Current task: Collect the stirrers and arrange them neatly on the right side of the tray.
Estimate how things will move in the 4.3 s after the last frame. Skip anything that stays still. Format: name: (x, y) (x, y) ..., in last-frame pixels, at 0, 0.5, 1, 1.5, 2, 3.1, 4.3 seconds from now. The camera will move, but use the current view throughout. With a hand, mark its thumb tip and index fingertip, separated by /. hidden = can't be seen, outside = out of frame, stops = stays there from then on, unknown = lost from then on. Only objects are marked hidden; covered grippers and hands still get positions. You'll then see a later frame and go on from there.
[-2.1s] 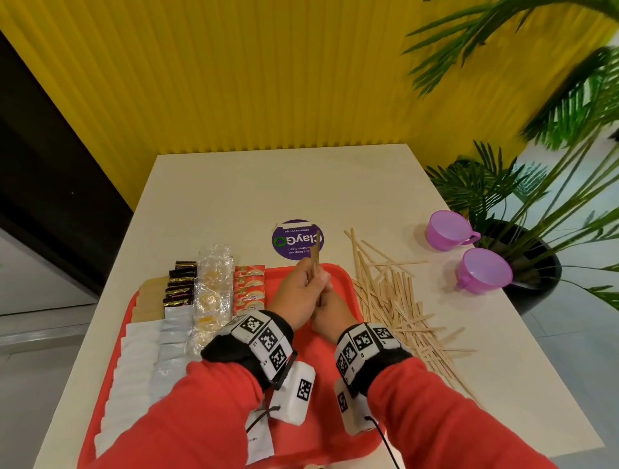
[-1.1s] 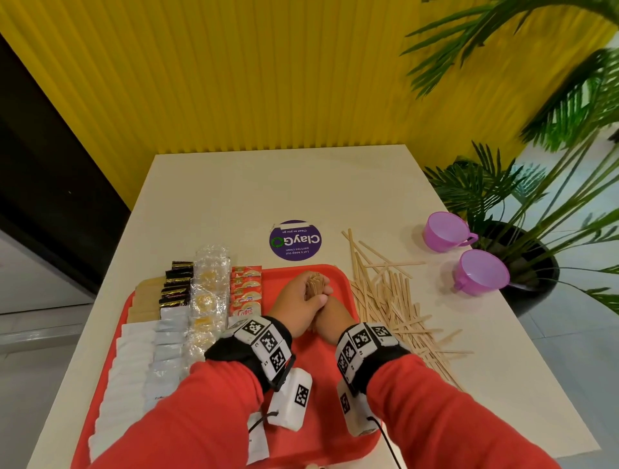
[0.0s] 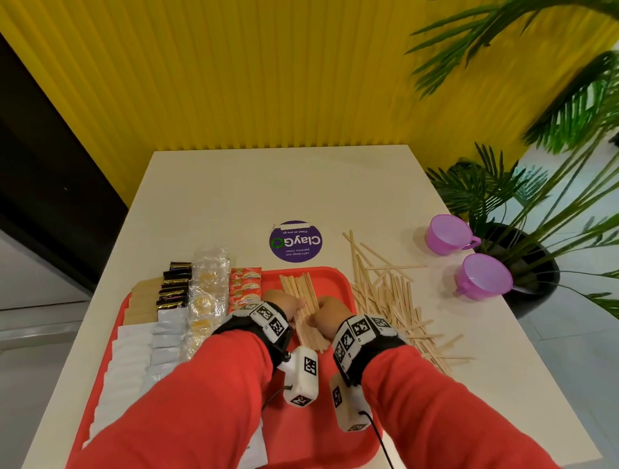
left hand: (307, 303)/(303, 306) (305, 333)/(300, 294) (299, 351)/(290, 297) (301, 330)/(295, 293) (299, 328)/(294, 294) (299, 330)/(298, 307) (289, 311)/(282, 312)
right hand: (308, 319)/(312, 318) (319, 352)/(300, 304) (323, 349)/(308, 307) (319, 340)/(308, 308) (318, 338)/(302, 313) (316, 339)/(306, 311) (329, 339)/(320, 335)

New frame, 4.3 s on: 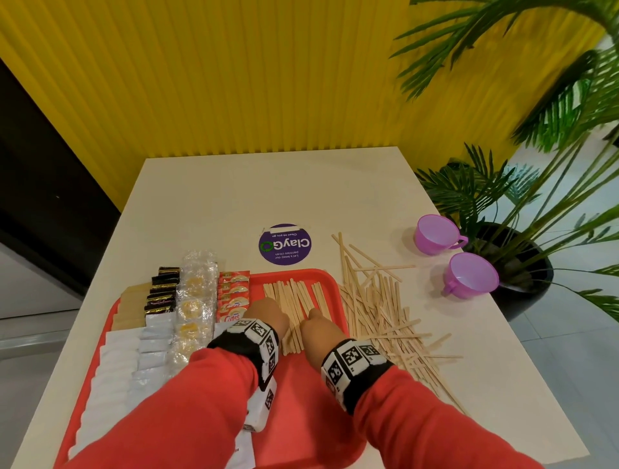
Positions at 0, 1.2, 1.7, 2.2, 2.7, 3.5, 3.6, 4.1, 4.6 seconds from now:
bundle of wooden stirrers: (295, 307) (295, 304) (314, 317) (298, 306) stops
loose bunch of wooden stirrers: (380, 308) (380, 308) (372, 305) (383, 316) (391, 301) (373, 270) (372, 269) (373, 267) (377, 267)
left hand: (276, 313)/(271, 315) (298, 344)/(293, 302) (312, 317)/(307, 293) (369, 323)/(359, 300) (386, 317)/(366, 287) (373, 305)/(361, 285) (371, 303)/(360, 287) (368, 295)/(350, 288) (371, 299)/(361, 293)
right hand: (316, 341)/(308, 337) (316, 338)/(307, 320) (367, 324)/(389, 294) (385, 376)/(407, 315) (404, 335)/(407, 313) (378, 310)/(380, 295) (381, 308)/(379, 293) (407, 302)/(418, 292) (375, 310)/(379, 297)

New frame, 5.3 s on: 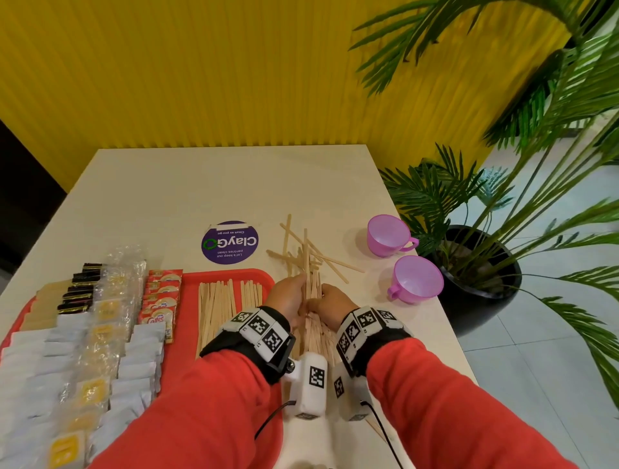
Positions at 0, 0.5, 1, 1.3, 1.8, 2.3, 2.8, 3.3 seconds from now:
thick bundle of wooden stirrers: (312, 294) (331, 287) (345, 271) (350, 250) (358, 234) (386, 225) (379, 263) (375, 268)
left hand: (305, 278)/(315, 285) (310, 282)/(306, 282) (316, 289)/(319, 287) (347, 303)/(339, 272) (361, 301)/(365, 300) (376, 299)/(374, 301) (367, 319)/(366, 306) (359, 315)/(361, 296)
right hand: (305, 307)/(301, 302) (321, 291)/(322, 284) (335, 280)/(330, 271) (341, 257)/(338, 245) (345, 247)/(344, 231) (347, 227)/(359, 247) (341, 272)/(359, 284) (345, 273)/(360, 280)

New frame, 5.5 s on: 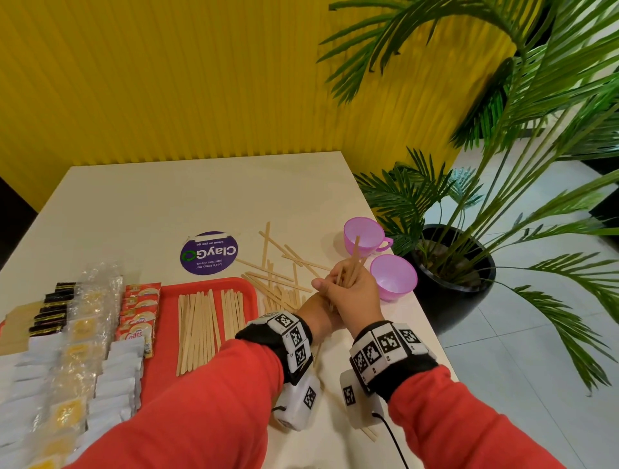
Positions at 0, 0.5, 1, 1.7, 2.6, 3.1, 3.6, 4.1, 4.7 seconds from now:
thick bundle of wooden stirrers: (347, 275) (340, 280) (338, 299) (342, 298) (342, 300) (350, 296) (344, 295) (287, 301) (209, 329)
right hand: (312, 282)/(332, 276) (311, 274)/(328, 275) (320, 268)/(332, 274) (353, 288)/(362, 232) (332, 335)/(350, 294) unknown

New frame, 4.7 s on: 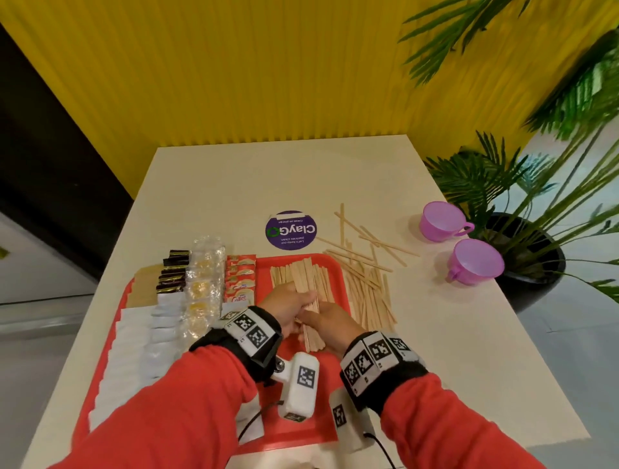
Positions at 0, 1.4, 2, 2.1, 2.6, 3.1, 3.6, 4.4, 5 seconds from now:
thick bundle of wooden stirrers: (308, 298) (269, 272) (278, 269) (277, 265) (277, 268) (277, 270) (279, 273) (279, 273) (284, 285)
left hand: (315, 292)/(316, 289) (276, 295)/(276, 276) (278, 300)/(279, 285) (279, 298)/(280, 289) (283, 301)/(284, 287) (279, 306)/(281, 296) (273, 298)/(274, 292) (279, 300)/(280, 278) (281, 311)/(276, 278)
right hand: (287, 309)/(299, 311) (317, 297)/(309, 277) (310, 310)/(302, 290) (300, 314)/(294, 297) (303, 316)/(301, 299) (301, 327)/(292, 308) (293, 325)/(289, 303) (300, 326)/(288, 299) (322, 312)/(318, 286)

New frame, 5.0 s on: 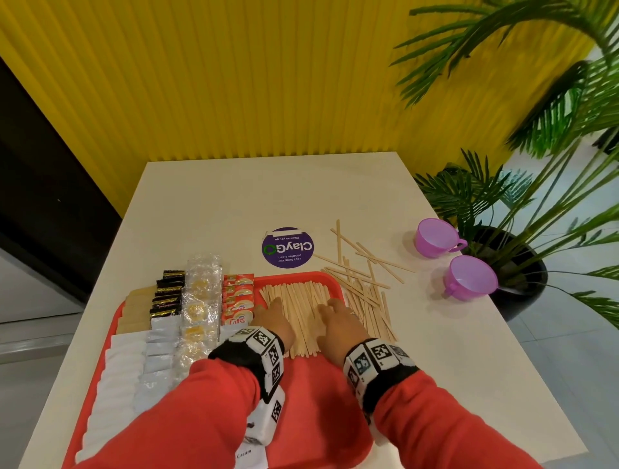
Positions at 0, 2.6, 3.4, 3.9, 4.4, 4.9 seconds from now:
thick bundle of wooden stirrers: (300, 314) (357, 298) stops
loose bunch of wooden stirrers: (364, 295) (383, 304) (385, 309) (391, 313) stops
left hand: (282, 332)/(275, 297) (380, 270)/(366, 264) (382, 321)/(365, 292) (375, 315)/(364, 291) (378, 310)/(370, 296) (387, 306)/(382, 310)
right hand: (325, 332)/(318, 305) (400, 309)/(409, 287) (381, 284)/(372, 265) (399, 287)/(389, 285) (383, 315)/(398, 296) (380, 332)/(399, 310)

